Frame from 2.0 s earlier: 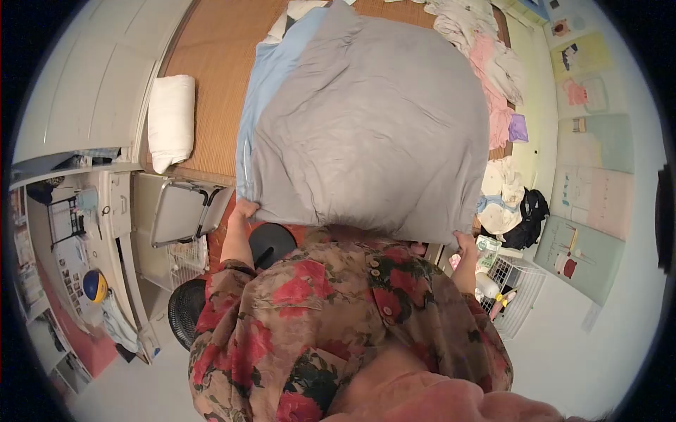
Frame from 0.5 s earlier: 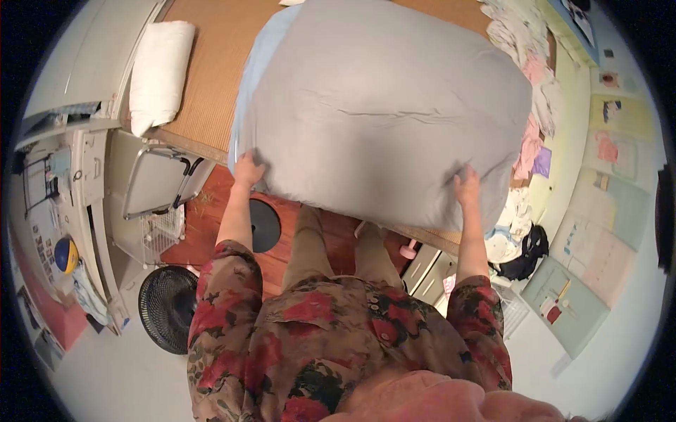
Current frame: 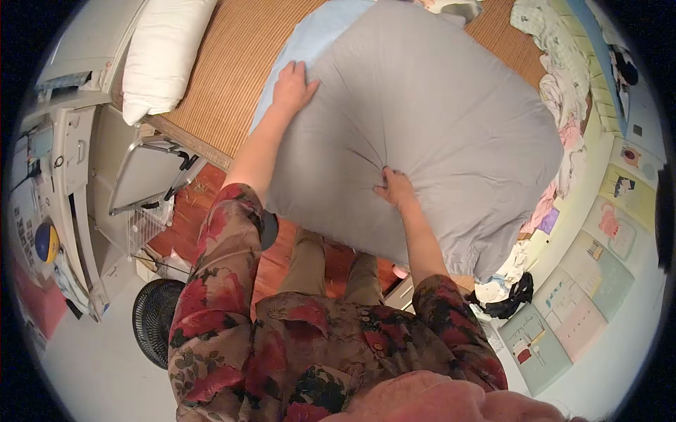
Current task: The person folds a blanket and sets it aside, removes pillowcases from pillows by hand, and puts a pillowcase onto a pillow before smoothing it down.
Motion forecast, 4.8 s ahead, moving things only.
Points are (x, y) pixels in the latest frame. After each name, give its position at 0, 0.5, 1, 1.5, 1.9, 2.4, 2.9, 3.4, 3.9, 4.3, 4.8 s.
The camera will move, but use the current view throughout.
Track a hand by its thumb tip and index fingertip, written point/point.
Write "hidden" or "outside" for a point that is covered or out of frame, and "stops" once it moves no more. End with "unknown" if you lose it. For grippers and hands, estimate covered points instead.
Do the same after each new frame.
gray and blue blanket: (407, 137) (389, 128) (385, 127) (390, 125) (370, 119) (369, 113) (401, 155) (411, 175) (434, 203) (448, 223) (473, 165)
left hand: (315, 81)/(302, 64) (349, 161)/(351, 147) (339, 146)/(335, 138) (349, 168)/(343, 144) (335, 164)/(336, 150) (275, 127)/(268, 117) (233, 176)/(217, 167) (288, 205)/(293, 205) (245, 232)/(246, 223) (210, 221)/(213, 211) outside/(344, 0)
right hand: (377, 189)/(385, 174) (388, 71)/(398, 71) (421, 96)/(418, 88) (420, 67)/(434, 59) (406, 46)/(409, 46) (378, 74)/(386, 59) (447, 232)/(456, 227) (465, 266)/(454, 264) (462, 309)/(463, 305) (498, 314)/(495, 308) (567, 209)/(561, 205)

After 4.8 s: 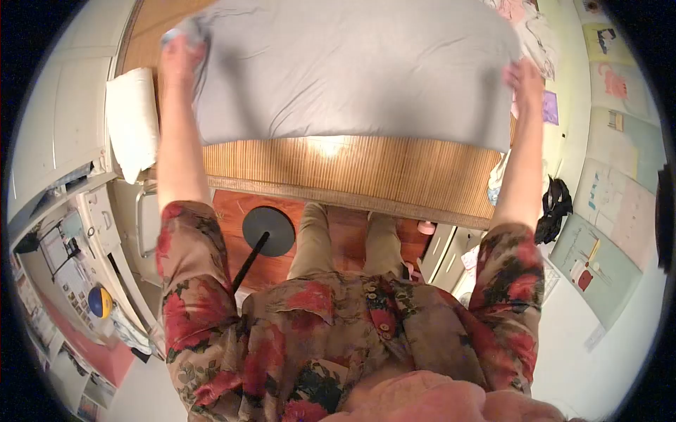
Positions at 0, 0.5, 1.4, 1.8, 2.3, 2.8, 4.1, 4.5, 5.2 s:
gray and blue blanket: (349, 69) (343, 76) (384, 95) (378, 90) (342, 78) (339, 88) (287, 86) (267, 93) (241, 104)
left hand: (181, 36)/(188, 37) (275, 118)/(255, 102) (463, 148)/(452, 128) (465, 138)/(449, 126) (363, 99)/(370, 110) (422, 121)/(403, 94) (314, 119)/(300, 101) (239, 147)/(254, 143) (205, 159)/(212, 160)
right hand: (524, 60)/(517, 62) (472, 121)/(462, 123) (485, 150)/(493, 155) (483, 142)/(481, 138) (379, 142)/(375, 124) (433, 133)/(435, 128) (345, 101)/(356, 93) (228, 115)/(235, 102) (252, 35)/(263, 35)

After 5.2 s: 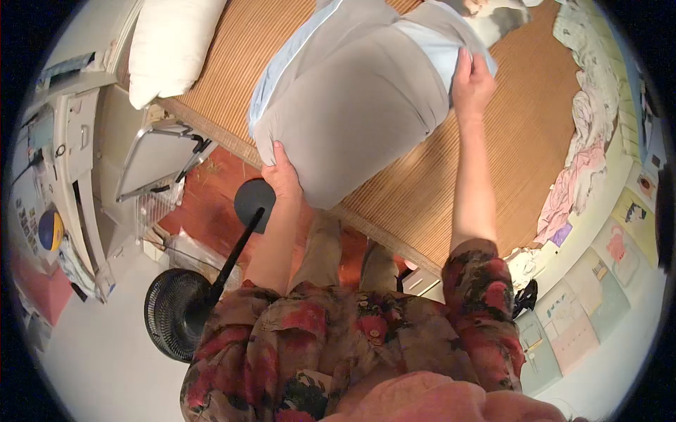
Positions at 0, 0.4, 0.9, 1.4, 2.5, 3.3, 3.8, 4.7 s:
gray and blue blanket: (359, 100) (344, 90) (318, 66) (255, 36) (222, 2) stops
light blue pillowcase: hidden outside outside hidden hidden outside outside (491, 97)
left hand: (278, 143)/(280, 142) (272, 135)/(256, 144) (248, 113)/(247, 119) (285, 65)/(254, 36) (428, 54)/(415, 25) (422, 40)/(411, 16) (422, 41)/(413, 15) (407, 33)/(398, 29)
right hand: (454, 57)/(459, 65) (439, 63)/(456, 59) (358, 75)/(362, 73) (333, 87)/(338, 64) (482, 78)/(505, 75) (508, 0)/outside (505, 12)/(505, 11) (526, 114)/(527, 123)

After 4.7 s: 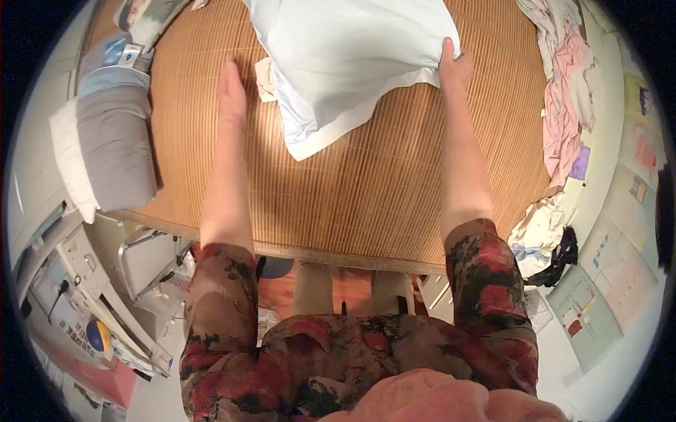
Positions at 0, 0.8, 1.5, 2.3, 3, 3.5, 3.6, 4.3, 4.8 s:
light blue pillowcase: (349, 58) (481, 264) (466, 414) (332, 156) (450, 246) (466, 248) (464, 248) (445, 246) (443, 251)
cream foam pillow: (349, 58) (398, 149) (416, 309) (354, 139) (466, 147) (457, 165) (457, 166) (445, 183) (449, 185)
left hand: (229, 62)/(233, 58) (333, 234)/(346, 220) (356, 353)/(360, 336) (173, 198)/(170, 190) (411, 233)/(413, 201) (431, 225)/(429, 203) (425, 224)/(422, 201) (421, 232)/(422, 222) (438, 215)/(452, 187)
right hand: (446, 41)/(459, 50) (402, 341)/(392, 321) outside/(331, 409) (491, 228)/(487, 225) (450, 215)/(449, 209) (442, 224)/(463, 204) (447, 221)/(467, 197) (450, 204)/(455, 195) (461, 144)/(461, 131)

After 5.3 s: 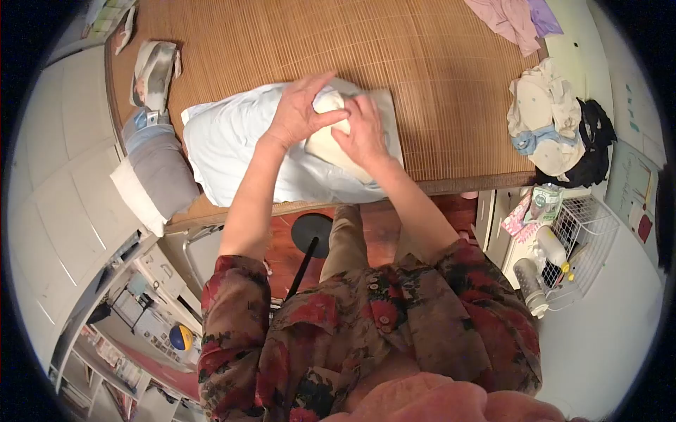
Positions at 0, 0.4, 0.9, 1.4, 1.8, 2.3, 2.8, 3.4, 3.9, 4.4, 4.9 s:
light blue pillowcase: (243, 142) (244, 155) (242, 115) (267, 181) (258, 189) (259, 185) (263, 222) (264, 191) (256, 168) (257, 194) (217, 297)
cream foam pillow: (333, 137) (336, 168) (298, 157) (183, 128) (141, 229) (133, 253) (140, 288) (209, 236) (259, 279) (201, 308) outside
left hand: (346, 114)/(329, 73) (341, 125)/(317, 128) (208, 140)/(201, 170) (246, 250)/(261, 227) (165, 279)/(126, 274) (148, 297)/(112, 283) (170, 314)/(132, 306) (132, 205)/(134, 181) (165, 168)/(193, 169) (147, 197)/(152, 190) (227, 179)/(235, 171)
right hand: (335, 126)/(347, 101) (339, 197)/(362, 156) (356, 186)/(365, 148) (290, 261)/(260, 238) (261, 326)/(193, 326) (267, 236)/(262, 230) (250, 304)/(223, 258) (261, 259)/(235, 242) (277, 260)/(273, 235) (232, 304)/(202, 293) unknown

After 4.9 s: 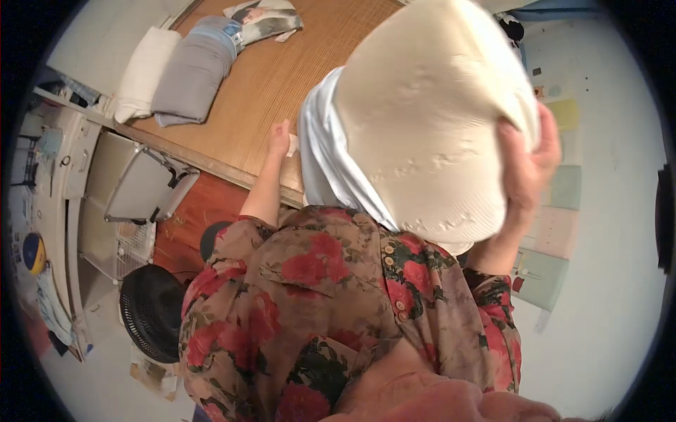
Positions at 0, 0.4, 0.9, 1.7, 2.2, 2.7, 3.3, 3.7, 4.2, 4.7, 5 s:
light blue pillowcase: (327, 158) (396, 132) (320, 137) (309, 122) (306, 139) (237, 84) (274, 63) stops
cream foam pillow: (433, 132) (519, 148) (455, 178) (381, 161) (381, 178) (412, 149) (415, 142) (408, 133) stops
green checked pillow with bow print: (434, 38) (434, 38) (434, 38) hidden hidden hidden hidden hidden (427, 38) (391, 33) (391, 53)
left hand: (289, 125)/(286, 127) (346, 142)/(353, 153) (222, 61)/(219, 71) (290, 73)/(279, 62) (344, 88)/(330, 88) (242, 17)/(223, 20) (353, 81)/(348, 68) (349, 72)/(346, 60) unknown
right hand: (504, 120)/(517, 99) (639, 179)/(648, 169) (565, 198)/(563, 195) (433, 143)/(437, 143) (404, 136)/(406, 146) (462, 144)/(461, 154) (414, 124)/(420, 117) (412, 55)/(413, 52) (400, 41)/(401, 40) (385, 70)/(380, 74) (379, 104)/(381, 114)

